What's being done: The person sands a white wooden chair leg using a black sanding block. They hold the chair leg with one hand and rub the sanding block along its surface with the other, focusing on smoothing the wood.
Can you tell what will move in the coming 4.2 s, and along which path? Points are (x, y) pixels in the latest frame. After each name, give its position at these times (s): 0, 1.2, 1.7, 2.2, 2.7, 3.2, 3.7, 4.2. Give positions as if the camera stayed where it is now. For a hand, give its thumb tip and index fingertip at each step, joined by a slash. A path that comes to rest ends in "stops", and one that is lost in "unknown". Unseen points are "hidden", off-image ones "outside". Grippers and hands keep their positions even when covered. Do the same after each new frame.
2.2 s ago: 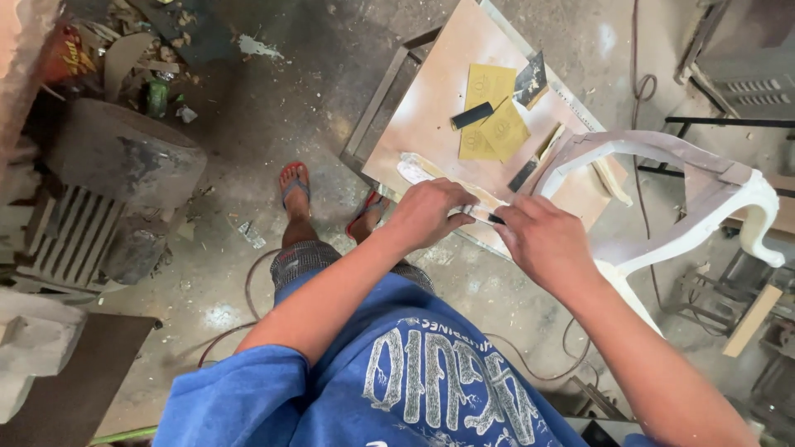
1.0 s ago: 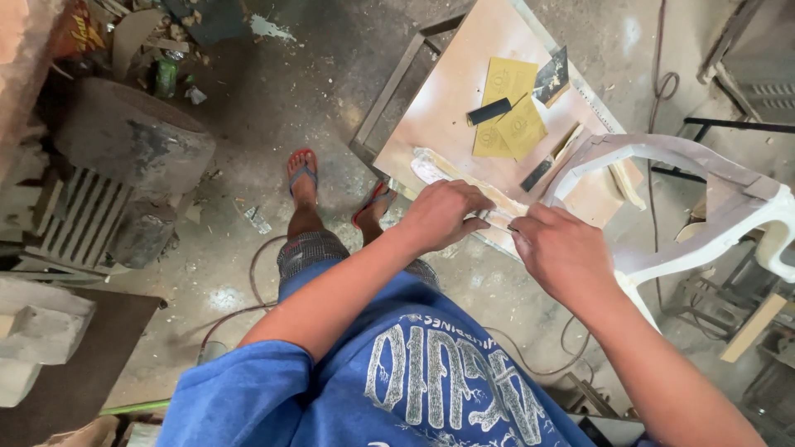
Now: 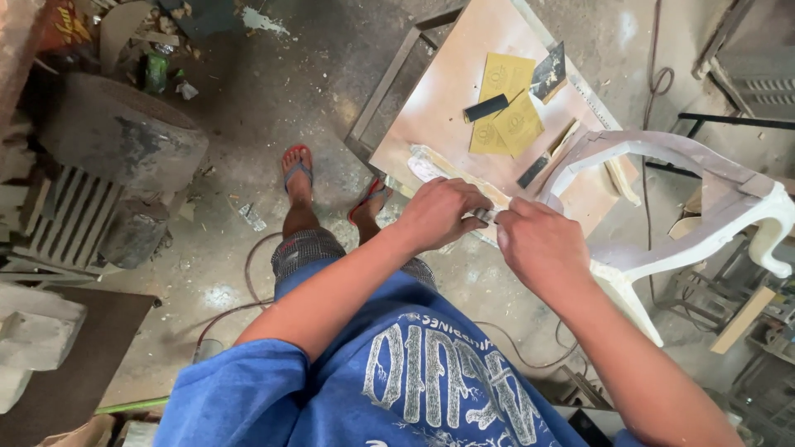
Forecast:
black sanding block: (496, 217) (489, 217) (503, 226) (489, 219) (493, 219) (520, 235) (513, 236) (506, 229)
right hand: (501, 227)/(509, 237) (499, 225)/(507, 234) (504, 230)/(506, 224) (499, 226)/(509, 233) (500, 229)/(503, 232) (508, 232)/(508, 219) (504, 226)/(502, 226) (501, 224)/(499, 223)

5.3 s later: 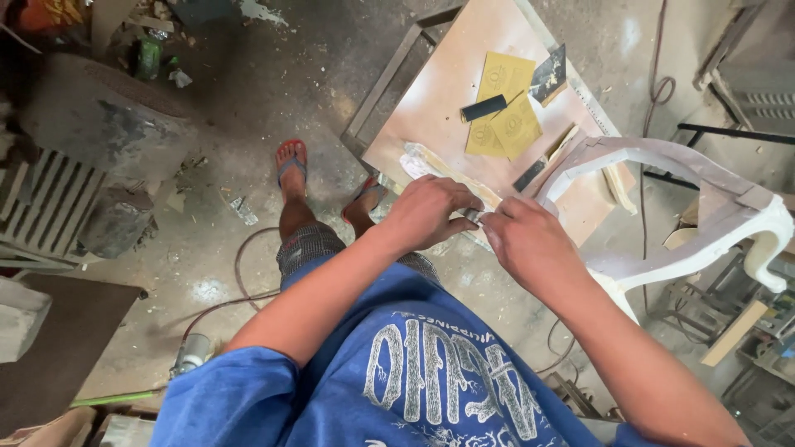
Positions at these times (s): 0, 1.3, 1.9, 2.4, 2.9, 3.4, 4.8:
black sanding block: (481, 219) (508, 234) (497, 229) (494, 229) (494, 227) (494, 231) (489, 222)

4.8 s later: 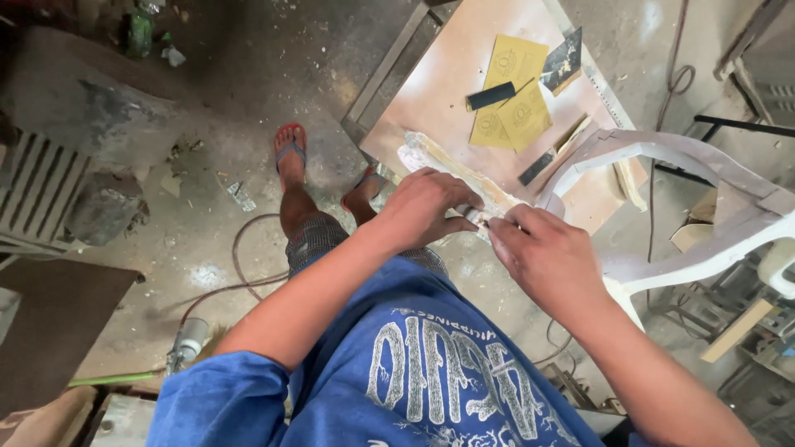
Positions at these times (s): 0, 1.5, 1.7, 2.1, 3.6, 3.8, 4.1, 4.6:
black sanding block: (489, 225) (502, 231) (506, 231) (491, 224) (509, 226) (567, 256) (604, 275) (549, 246)
right hand: (497, 231)/(498, 230) (509, 237)/(507, 236) (517, 239)/(515, 239) (499, 232)/(499, 233) (494, 239)/(503, 236) (558, 266)/(556, 247) (597, 277)/(601, 269) (533, 245)/(537, 231)

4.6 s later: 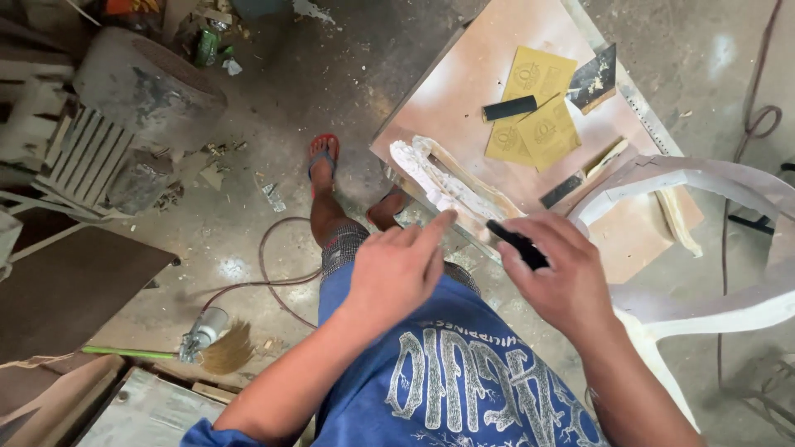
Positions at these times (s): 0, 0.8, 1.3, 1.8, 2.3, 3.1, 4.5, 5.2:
black sanding block: (519, 245) (480, 234) (463, 220) (459, 216) (461, 218) (458, 219) (542, 391) (461, 348)
left hand: (438, 250)/(457, 218) (380, 236)/(373, 194) (370, 237)/(361, 197) (363, 238)/(353, 193) (421, 246)/(427, 205) (435, 242)/(433, 216) (431, 251)/(471, 210) (455, 338)/(465, 337)
right hand: (502, 242)/(506, 227) (477, 237)/(475, 231) (467, 232)/(466, 221) (464, 233)/(475, 230) (470, 238)/(471, 224) (468, 230)/(463, 224) (547, 372)/(545, 363) (446, 347)/(453, 331)

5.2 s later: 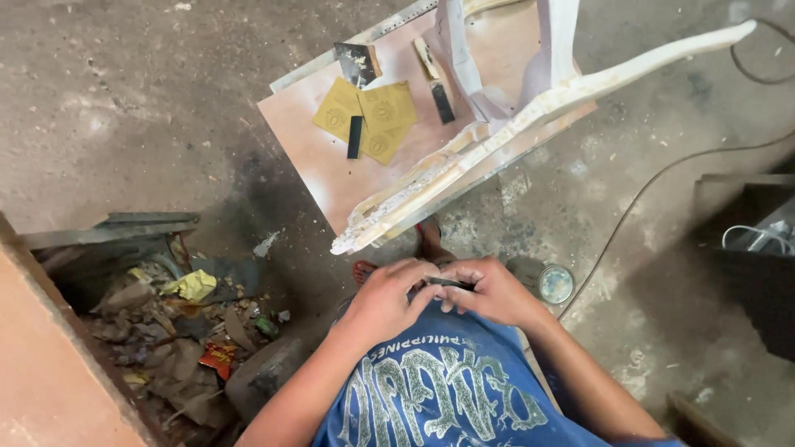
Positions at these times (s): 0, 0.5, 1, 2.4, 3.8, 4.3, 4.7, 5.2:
black sanding block: (447, 283) (445, 198) (447, 186) (405, 213) (433, 192) (451, 177) (470, 194) (452, 182)
left hand: (436, 285)/(441, 276) (408, 248)/(399, 192) (400, 233)/(396, 200) (397, 225)/(395, 203) stops
right hand: (440, 294)/(430, 284) (457, 223)/(441, 202) (450, 214)/(437, 191) (432, 235)/(414, 209) (452, 214)/(440, 196) (466, 204)/(451, 181) (475, 220)/(459, 195) (463, 210)/(451, 186)

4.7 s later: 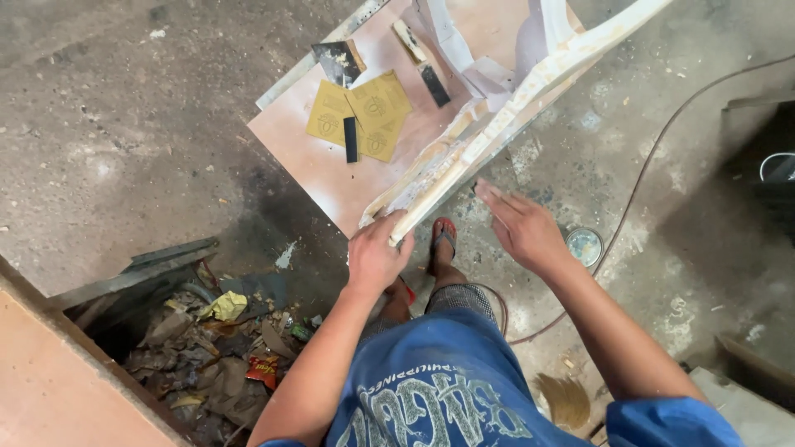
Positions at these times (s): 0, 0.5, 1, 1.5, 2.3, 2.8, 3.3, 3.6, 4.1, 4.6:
black sanding block: (479, 187) (458, 176) (463, 175) (405, 227) (454, 182) (424, 217) (498, 251) (504, 261) (532, 227) (498, 318)
left hand: (409, 230)/(406, 213) (408, 229)/(404, 213) (409, 229)/(404, 213) (408, 235)/(394, 203) (410, 233)/(396, 197) (421, 243)/(412, 202) (482, 268)/(478, 252) (499, 264)/(494, 249) (350, 154)/(340, 145) (362, 135)/(346, 125)
right hand: (489, 213)/(468, 190) (475, 204)/(458, 180) (476, 202)/(459, 179) (428, 251)/(406, 226) (467, 218)/(441, 192) (446, 248)/(424, 219) (506, 244)/(515, 243) (500, 243)/(509, 243) (519, 224)/(522, 232) (496, 295)/(501, 295)

